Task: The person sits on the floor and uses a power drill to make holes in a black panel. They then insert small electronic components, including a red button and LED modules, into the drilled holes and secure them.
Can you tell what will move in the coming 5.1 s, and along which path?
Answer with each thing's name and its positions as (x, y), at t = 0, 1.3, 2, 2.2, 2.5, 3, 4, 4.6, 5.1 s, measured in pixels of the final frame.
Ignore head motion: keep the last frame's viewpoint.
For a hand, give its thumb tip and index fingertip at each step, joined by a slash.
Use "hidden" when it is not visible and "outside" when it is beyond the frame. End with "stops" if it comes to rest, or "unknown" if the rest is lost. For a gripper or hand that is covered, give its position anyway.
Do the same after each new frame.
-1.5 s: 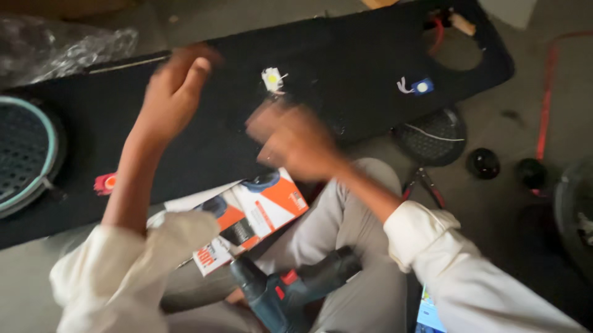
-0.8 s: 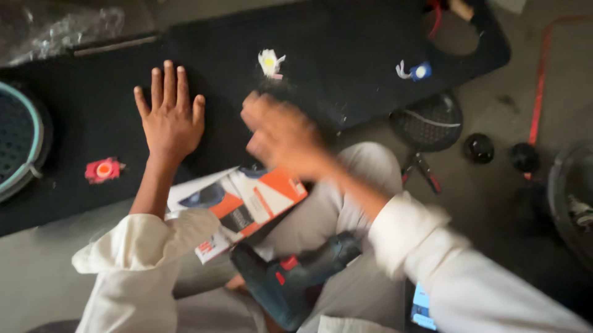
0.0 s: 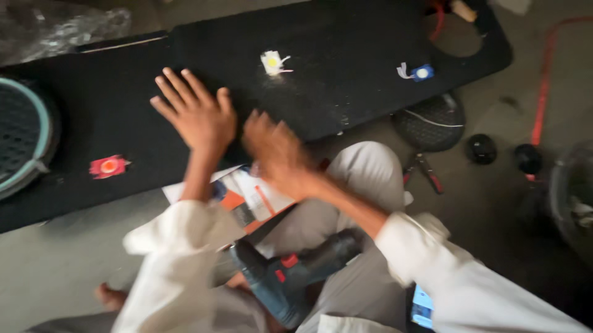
left hand: (220, 89)/(180, 69) (210, 61)/(199, 31) (218, 61)/(204, 35) (219, 70)/(200, 37) (254, 94)/(252, 60) (267, 99)/(274, 78) (270, 89)/(260, 63) (273, 130)/(274, 132) (272, 106)/(258, 71)
right hand: (288, 124)/(292, 112) (320, 76)/(312, 71) (364, 114)/(355, 112) (364, 112)/(355, 111) (346, 109)/(339, 104) (328, 88)/(323, 85) (336, 94)/(332, 89) (303, 84)/(304, 48) (284, 39)/(278, 48)

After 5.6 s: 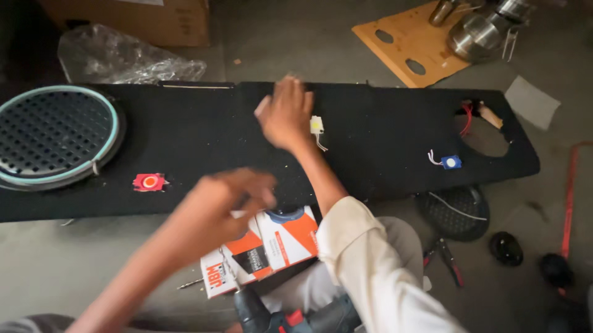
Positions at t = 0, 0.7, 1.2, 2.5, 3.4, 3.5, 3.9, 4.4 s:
left hand: (264, 207)/(268, 197) (277, 145)/(248, 116) (288, 125)/(284, 123) (269, 152)/(270, 141) (222, 143)/(210, 126) stops
right hand: (263, 98)/(278, 77) (312, 219)/(304, 218) (302, 238)/(297, 231) (293, 249)/(286, 218) (320, 131)/(319, 129) stops

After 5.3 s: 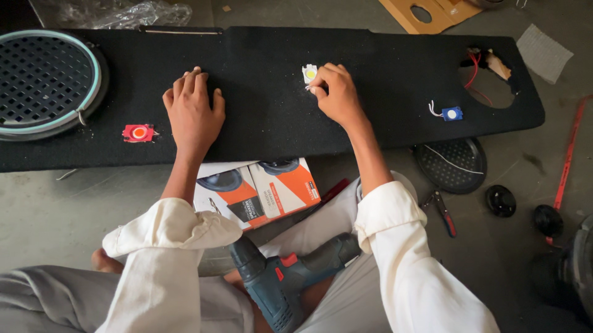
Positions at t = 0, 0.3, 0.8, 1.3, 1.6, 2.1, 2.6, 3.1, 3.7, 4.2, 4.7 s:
right hand: (314, 86)/(317, 86) (318, 88)/(318, 87) (316, 83)/(319, 84) (310, 87)/(314, 88) (310, 82)/(315, 83) (310, 83)/(313, 83) (316, 84)/(318, 85) (312, 84)/(316, 86) (314, 84)/(315, 84) (318, 86)/(318, 86) (312, 98)/(315, 86)

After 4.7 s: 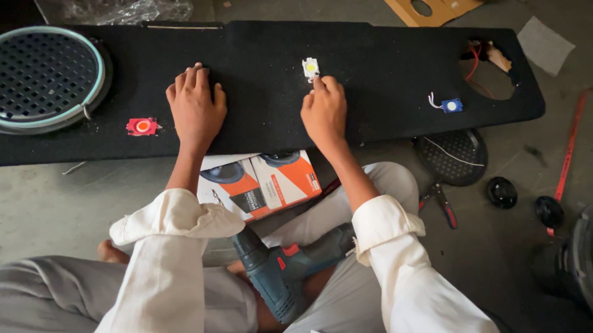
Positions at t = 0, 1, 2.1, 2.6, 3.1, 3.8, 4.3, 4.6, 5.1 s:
right hand: (312, 93)/(315, 81) (310, 93)/(316, 80) (327, 105)/(313, 83) (323, 101)/(313, 86) (320, 102)/(310, 82) (316, 88)/(318, 85) (312, 91)/(313, 82) (323, 146)/(317, 152) (332, 112)/(328, 108)

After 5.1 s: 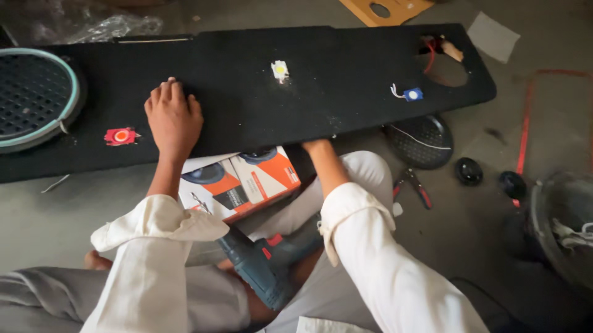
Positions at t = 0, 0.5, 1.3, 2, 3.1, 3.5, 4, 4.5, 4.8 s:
long black fabric-covered panel: (243, 94) (243, 94) (243, 94) (243, 94) (193, 113) (117, 139) (100, 150) (108, 147) (108, 147)
left hand: (192, 98)/(179, 85) (191, 100)/(179, 87) (253, 124)/(222, 100) (176, 148)/(180, 141) (46, 199)/(55, 193) outside outside (215, 141)/(175, 119) (239, 142)/(218, 115)
right hand: (307, 116)/(303, 113) (303, 107)/(298, 105) (279, 130)/(282, 122) (364, 144)/(370, 131) (321, 117)/(323, 123) (257, 143)/(265, 155) (251, 170)/(257, 178) (293, 274)/(259, 237) (291, 264)/(259, 238)

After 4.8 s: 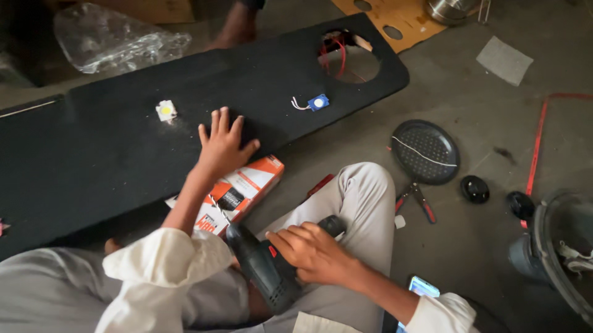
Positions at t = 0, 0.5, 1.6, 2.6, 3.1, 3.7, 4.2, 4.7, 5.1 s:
blue cordless power drill: (278, 253) (405, 152) (380, 94) (368, 56) (366, 45) (362, 52) (361, 54) (364, 57) (371, 58)
left hand: (255, 143)/(237, 117) (301, 107)/(304, 102) (312, 95)/(299, 56) unknown
right hand: (298, 257)/(269, 230) (383, 167)/(384, 152) (357, 113)/(359, 112) (358, 90)/(355, 83) (363, 79)/(358, 73) (366, 79)/(371, 78) (365, 81)/(371, 81) (376, 78)/(385, 76) (374, 83)/(382, 80)

